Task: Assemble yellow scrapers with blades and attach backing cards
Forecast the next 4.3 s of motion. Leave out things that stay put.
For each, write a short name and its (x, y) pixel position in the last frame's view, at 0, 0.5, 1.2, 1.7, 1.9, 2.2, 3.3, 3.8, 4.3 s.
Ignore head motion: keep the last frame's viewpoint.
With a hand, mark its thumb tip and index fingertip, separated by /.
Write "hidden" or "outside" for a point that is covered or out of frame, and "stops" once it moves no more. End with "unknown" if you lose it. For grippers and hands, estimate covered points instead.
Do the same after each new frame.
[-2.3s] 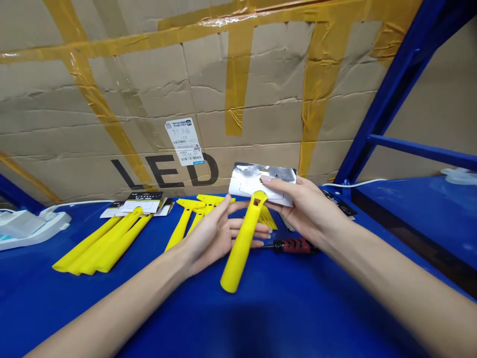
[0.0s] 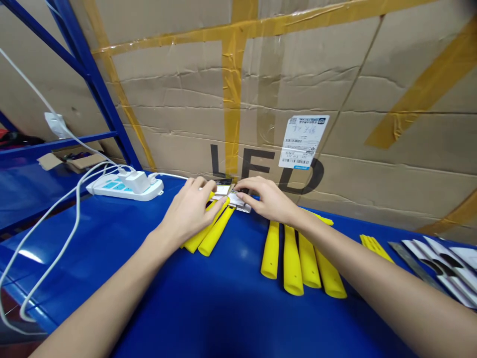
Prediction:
yellow scraper handle: (329, 271) (329, 271) (329, 271) (329, 271) (329, 271) (329, 271) (370, 241) (361, 246) (362, 245)
metal scraper blade: hidden hidden (443, 276) (443, 276) (443, 276) (443, 276) hidden hidden (426, 243)
left hand: (226, 199)/(218, 196) (289, 233)/(281, 233) (377, 268)/(356, 258) (383, 270)/(362, 261) (368, 257)/(347, 249) (354, 254)/(338, 234) (376, 247)/(374, 227) (371, 251)/(366, 231) (372, 256)/(367, 230)
right hand: (238, 194)/(231, 192) (317, 223)/(308, 230) outside/(465, 241) unknown

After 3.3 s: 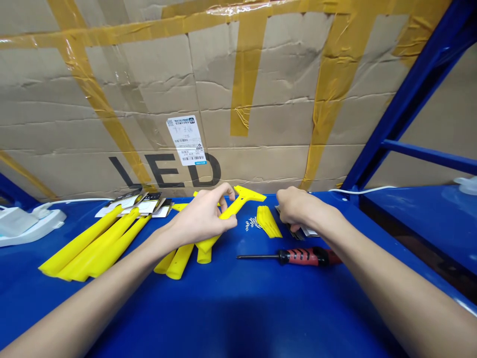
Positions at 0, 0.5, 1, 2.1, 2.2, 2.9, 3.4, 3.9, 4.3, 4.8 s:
yellow scraper handle: (226, 215) (223, 221) (223, 220) (230, 225) (230, 226) (232, 227) (217, 213) (216, 217) (217, 219) (223, 224)
metal scraper blade: hidden hidden (273, 203) (272, 232) (271, 235) (276, 227) (255, 209) (253, 215) (254, 217) (260, 226)
yellow plastic clamp plate: (271, 222) (271, 222) (271, 222) (271, 222) (271, 222) (271, 222) (271, 222) (271, 220) (272, 203) (275, 214)
left hand: (232, 218)/(234, 203) (231, 222)/(233, 207) (227, 226)/(236, 205) (237, 232)/(244, 220) (236, 231)/(244, 219) (242, 234)/(250, 221) (228, 218)/(233, 208) (226, 221)/(231, 211) (230, 223)/(233, 214) (229, 231)/(235, 218)
right hand: (285, 222)/(281, 219) (287, 223)/(283, 220) (274, 206)/(274, 202) (260, 231)/(263, 210) (258, 234)/(261, 210) (265, 222)/(272, 187) (278, 203)/(276, 200) (280, 219)/(270, 211) (279, 213)/(273, 198) (270, 217)/(281, 211)

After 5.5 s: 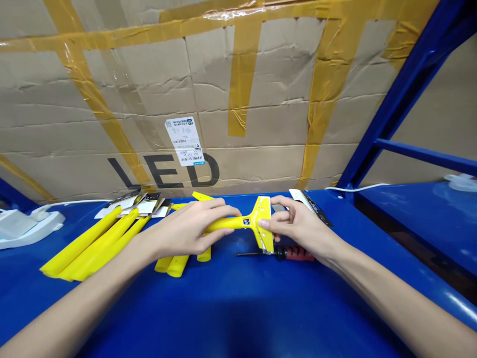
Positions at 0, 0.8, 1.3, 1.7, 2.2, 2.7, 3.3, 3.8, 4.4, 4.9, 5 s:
yellow scraper handle: (227, 224) (225, 224) (225, 221) (224, 219) (197, 218) (201, 227) (200, 230) (204, 230) (198, 222) (199, 225) (199, 227)
metal scraper blade: (271, 226) (269, 224) (267, 224) (266, 222) (230, 217) (234, 227) (233, 230) (237, 221) (232, 220) (234, 223) (235, 225)
yellow plastic clamp plate: (263, 224) (260, 223) (258, 222) (257, 221) (224, 217) (227, 226) (226, 229) (230, 227) (224, 220) (227, 224) (228, 225)
left hand: (230, 230)/(238, 217) (230, 230)/(255, 221) (220, 226)/(249, 222) (205, 223)/(247, 220) (203, 223)/(220, 217) (205, 230)/(225, 227) (207, 233)/(226, 229) (209, 232)/(228, 227) (203, 227)/(221, 221) (205, 231)/(223, 225) (205, 231)/(224, 226)
right hand: (255, 223)/(261, 208) (256, 231)/(258, 216) (257, 229)/(257, 212) (256, 224)/(260, 211) (256, 225)/(251, 225) (250, 229)/(250, 232) (252, 231)/(249, 233) (237, 232)/(237, 240) (255, 227)/(249, 231) (253, 229)/(251, 235) (254, 231)/(250, 234)

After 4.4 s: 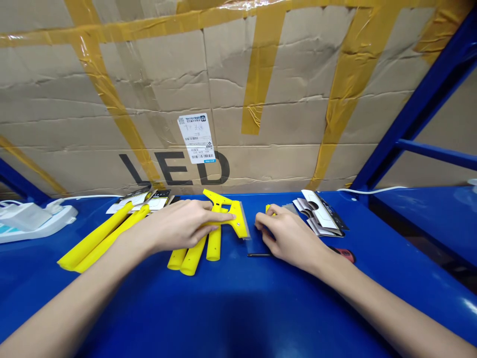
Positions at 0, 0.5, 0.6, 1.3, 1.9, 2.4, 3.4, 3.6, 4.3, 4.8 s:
yellow scraper handle: (210, 221) (212, 224) (212, 226) (223, 239) (223, 228) (232, 229) (206, 229) (206, 229) (207, 232) (211, 238)
metal scraper blade: (245, 220) (247, 223) (248, 225) (260, 244) (260, 229) (271, 229) (246, 192) (247, 194) (250, 199) (257, 201)
yellow plastic clamp plate: (238, 220) (240, 223) (241, 225) (252, 239) (253, 227) (262, 227) hidden hidden hidden hidden
left hand: (217, 226)/(233, 220) (218, 230)/(236, 224) (218, 230)/(236, 225) (226, 240)/(251, 237) (225, 230)/(247, 226) (219, 238)/(268, 237) (237, 217)/(238, 196) (235, 218)/(237, 197) (236, 223)/(238, 203) (239, 231)/(245, 206)
right hand: (268, 227)/(262, 231) (265, 229)/(264, 235) (266, 231)/(263, 234) (262, 222)/(264, 228) (269, 216)/(270, 213) (263, 224)/(282, 211) (277, 225)/(271, 229) (276, 226)/(271, 230) (267, 225)/(257, 226) (257, 224)/(259, 225)

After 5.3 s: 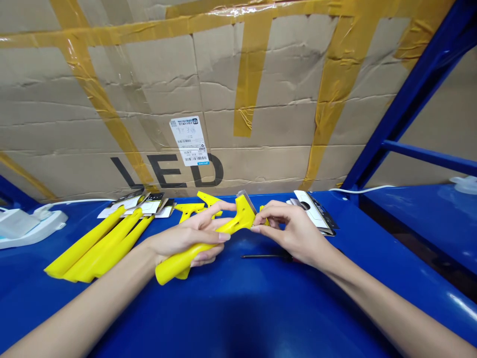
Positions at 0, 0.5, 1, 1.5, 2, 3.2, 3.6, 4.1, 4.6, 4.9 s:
yellow scraper handle: (203, 245) (203, 248) (206, 249) (197, 232) (200, 235) (198, 235) (197, 231) (202, 236) (201, 257) (198, 259)
metal scraper blade: (250, 205) (255, 213) (255, 211) (233, 194) (237, 197) (237, 195) (237, 192) (244, 195) (243, 198) (235, 196)
small silver screw: hidden hidden hidden hidden hidden hidden hidden (260, 226) (247, 211) (234, 210)
left hand: (231, 237)/(239, 208) (231, 247)/(240, 219) (236, 242)/(243, 213) (225, 217)/(225, 196) (228, 221)/(226, 196) (229, 220)/(229, 197) (227, 218)/(228, 196) (233, 223)/(234, 197) (233, 240)/(234, 211) (229, 239)/(233, 212)
right hand: (252, 228)/(254, 228) (253, 240)/(257, 222) (252, 234)/(258, 223) (267, 230)/(264, 234) (267, 228)/(266, 233) (276, 228)/(268, 231) (271, 233)/(265, 237) (268, 230)/(258, 233) (246, 216)/(247, 214) (233, 210)/(236, 212)

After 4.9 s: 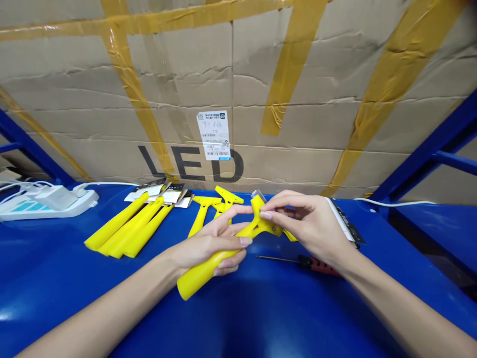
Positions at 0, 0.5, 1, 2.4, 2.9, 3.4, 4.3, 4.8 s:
metal scraper blade: (262, 198) (263, 203) (264, 198) (266, 206) (258, 202) (259, 203) (252, 200) (251, 202)
red and black screwdriver: (311, 264) (311, 264) (311, 264) (317, 263) (329, 238) (329, 241) (319, 225) (314, 225)
small silver screw: (274, 229) (271, 227) hidden (271, 220) (263, 215) (265, 219) (259, 214) (258, 217)
small silver screw: (260, 212) (258, 215) hidden (256, 208) (250, 204) (250, 205) hidden hidden
left hand: (254, 241)/(258, 213) (251, 243)/(255, 215) (258, 247)/(259, 216) (253, 236)/(249, 206) (248, 231)/(246, 208) (248, 231)/(246, 208) (259, 231)/(244, 205) (260, 235)/(245, 208)
right hand: (260, 213)/(260, 213) (258, 217)/(264, 199) (265, 214)/(265, 210) (318, 277)/(310, 261) (330, 245)/(321, 232) (330, 249)/(319, 235) (347, 227)/(339, 215) (350, 218)/(347, 219)

